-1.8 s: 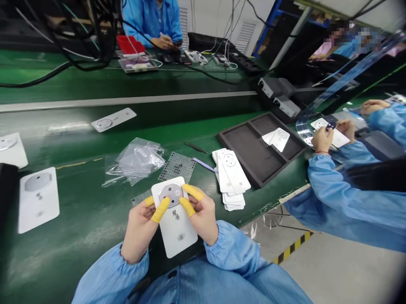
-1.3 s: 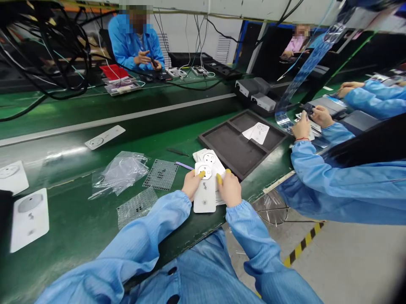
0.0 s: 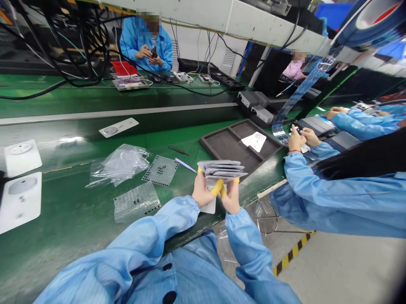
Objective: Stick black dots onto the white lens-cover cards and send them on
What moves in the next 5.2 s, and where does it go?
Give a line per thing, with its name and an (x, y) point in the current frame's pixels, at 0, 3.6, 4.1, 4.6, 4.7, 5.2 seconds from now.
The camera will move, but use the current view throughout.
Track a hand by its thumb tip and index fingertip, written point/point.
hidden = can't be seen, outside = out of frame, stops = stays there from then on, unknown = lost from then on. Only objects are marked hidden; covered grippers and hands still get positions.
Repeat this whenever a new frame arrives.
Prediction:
stack of white lens-cover cards: (221, 171) (216, 139) stops
white lens-cover card: (119, 127) (107, 146) (114, 170) (121, 198) (104, 204) (30, 222)
white lens-cover card: (209, 204) (243, 137) (229, 131) (224, 137) (219, 137) hidden
left hand: (223, 183)/(213, 166) (110, 131)/(104, 123) unknown
right hand: (217, 185)/(229, 169) (246, 140)/(246, 140) (233, 139)/(234, 138) (233, 129)/(234, 128) (229, 129)/(230, 131) (138, 204)/(129, 195)

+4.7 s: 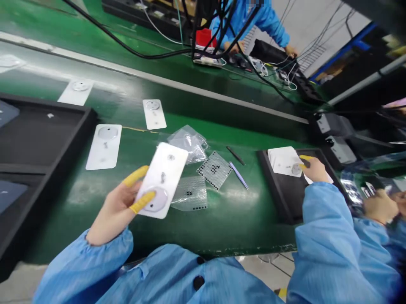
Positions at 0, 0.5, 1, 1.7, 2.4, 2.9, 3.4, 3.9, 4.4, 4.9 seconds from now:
white lens-cover card: (162, 180) (104, 166) (110, 230) (152, 244) (148, 220) (173, 190) (178, 204) (179, 200) (152, 180) (166, 208)
clear sheet with a few black dots: (190, 193) (184, 192) (188, 182) (185, 177) (182, 183) (181, 173) (181, 173) (181, 173) (181, 173) (178, 175)
left hand: (159, 196)/(151, 166) (96, 179)/(51, 158) (115, 172)/(124, 179) (188, 191)/(193, 193) (165, 185)/(165, 180) (166, 179)/(167, 177) (172, 184)/(178, 178) (177, 192)/(178, 180) (142, 172)/(133, 161) (169, 192)/(171, 187)
right hand: (302, 156)/(302, 159) (192, 198)/(188, 186) (200, 189)/(195, 186) (192, 187)/(188, 184) (197, 183)/(192, 182) (194, 188)/(186, 185) (191, 206)/(178, 201) (187, 206)/(178, 190) (191, 193)/(191, 175) (195, 188)/(186, 179)

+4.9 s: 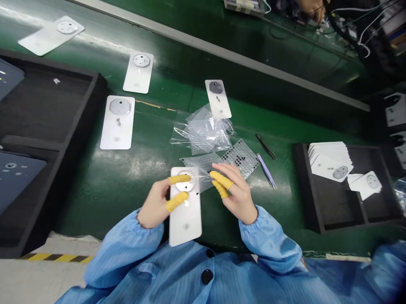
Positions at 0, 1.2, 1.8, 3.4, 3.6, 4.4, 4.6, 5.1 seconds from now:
white lens-cover card: (185, 205) (171, 193) (204, 206) hidden hidden (292, 207) stops
white lens-cover card: (218, 99) (218, 99) (218, 99) (249, 103) (230, 114) (149, 184) (187, 197) (195, 187)
clear sheet with a few black dots: (202, 171) (210, 180) (191, 172) (203, 185) (202, 178) (190, 180) (192, 205) (201, 174)
left hand: (190, 188)/(190, 179) (168, 182)/(161, 165) (202, 203)/(210, 194) (190, 196)/(205, 185) (194, 185)/(196, 178) (151, 179)/(155, 179) (189, 191)/(193, 194) (205, 196)/(204, 188)
right hand: (218, 184)/(210, 175) (223, 176)/(220, 175) (211, 210)/(203, 192) (251, 111)/(261, 103) (239, 134)/(243, 125) (208, 189)/(201, 185) (219, 193)/(207, 196) (207, 191)/(197, 189)

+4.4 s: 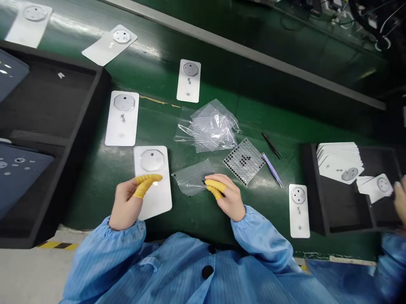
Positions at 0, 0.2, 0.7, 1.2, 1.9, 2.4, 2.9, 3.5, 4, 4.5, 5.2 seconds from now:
white lens-cover card: (153, 182) (191, 197) (199, 186) (155, 177) (201, 189) (203, 190) (202, 188) (194, 188) (193, 196) (192, 203) (186, 204)
clear sheet with a few black dots: (193, 178) (196, 204) (205, 173) (200, 188) hidden hidden hidden hidden (198, 186) (198, 181) (202, 187)
left hand: (155, 177)/(159, 176) (194, 190)/(197, 192) (209, 195)/(208, 186) (163, 183)/(131, 154) (207, 202)/(197, 167) (208, 205)/(201, 170) (206, 202)/(198, 167) (198, 190)/(187, 162) unknown
right hand: (212, 188)/(206, 184) (224, 193)/(212, 195) (211, 191)/(201, 188) (214, 187)/(210, 183) (208, 200)/(203, 184) (214, 204)/(208, 184) (211, 199)/(203, 181) (215, 188)/(216, 173) (207, 187)/(202, 178) (213, 192)/(203, 186) (206, 186)/(201, 185)

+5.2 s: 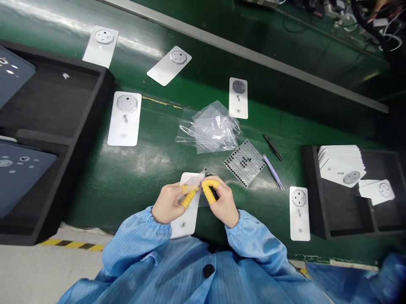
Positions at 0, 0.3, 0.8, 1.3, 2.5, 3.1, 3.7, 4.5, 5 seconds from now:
white lens-cover card: (186, 205) (157, 197) (195, 212) (198, 206) (199, 209) (199, 205) (210, 207) (297, 210) (297, 210)
white lens-cover card: (239, 98) (239, 98) (239, 98) (239, 98) (239, 98) (239, 98) (239, 98) (239, 98) (295, 105)
white lens-cover card: (169, 66) (169, 66) (169, 66) (169, 66) (169, 66) (169, 66) (169, 66) (169, 66) (218, 72)
clear sheet with a few black dots: (202, 188) (199, 188) (185, 173) stops
left hand: (192, 195)/(200, 190) (166, 186)/(161, 168) (200, 200)/(202, 192) (202, 200)/(205, 189) (202, 191)/(203, 175) (202, 196)/(202, 181) (215, 186)/(212, 183) (200, 151)/(204, 140) (221, 83)/(214, 75)
right hand: (206, 187)/(201, 186) (215, 186)/(211, 185) (206, 197)/(194, 185) (201, 203)/(193, 184) (223, 188)/(209, 179) (205, 201)/(195, 182) (212, 195)/(225, 171) (307, 184)/(300, 173) (271, 120)/(285, 116)

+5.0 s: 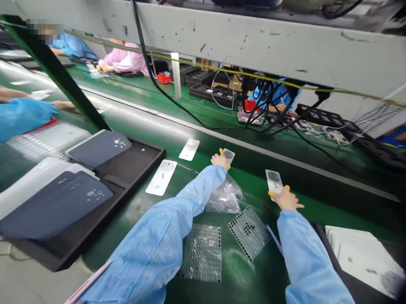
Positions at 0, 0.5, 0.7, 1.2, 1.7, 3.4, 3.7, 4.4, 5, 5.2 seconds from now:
white lens-cover card: (275, 185) (266, 177) (262, 174) (192, 225) (174, 234) (185, 238) (149, 211) (203, 244) (204, 248) (203, 250)
white lens-cover card: (225, 159) (169, 175) (166, 173) (159, 177) stops
clear sheet with a few black dots: (202, 253) (202, 253) (202, 253) (202, 253) hidden (190, 255) (190, 250) hidden hidden hidden
left hand: (228, 163)/(224, 158) (171, 180)/(161, 165) (167, 183)/(162, 172) (190, 205)/(183, 187) (178, 215)/(181, 212) (188, 231)/(191, 225) (155, 211)/(141, 187) (201, 238)/(204, 221) (201, 244)/(206, 225) (201, 244)/(205, 225)

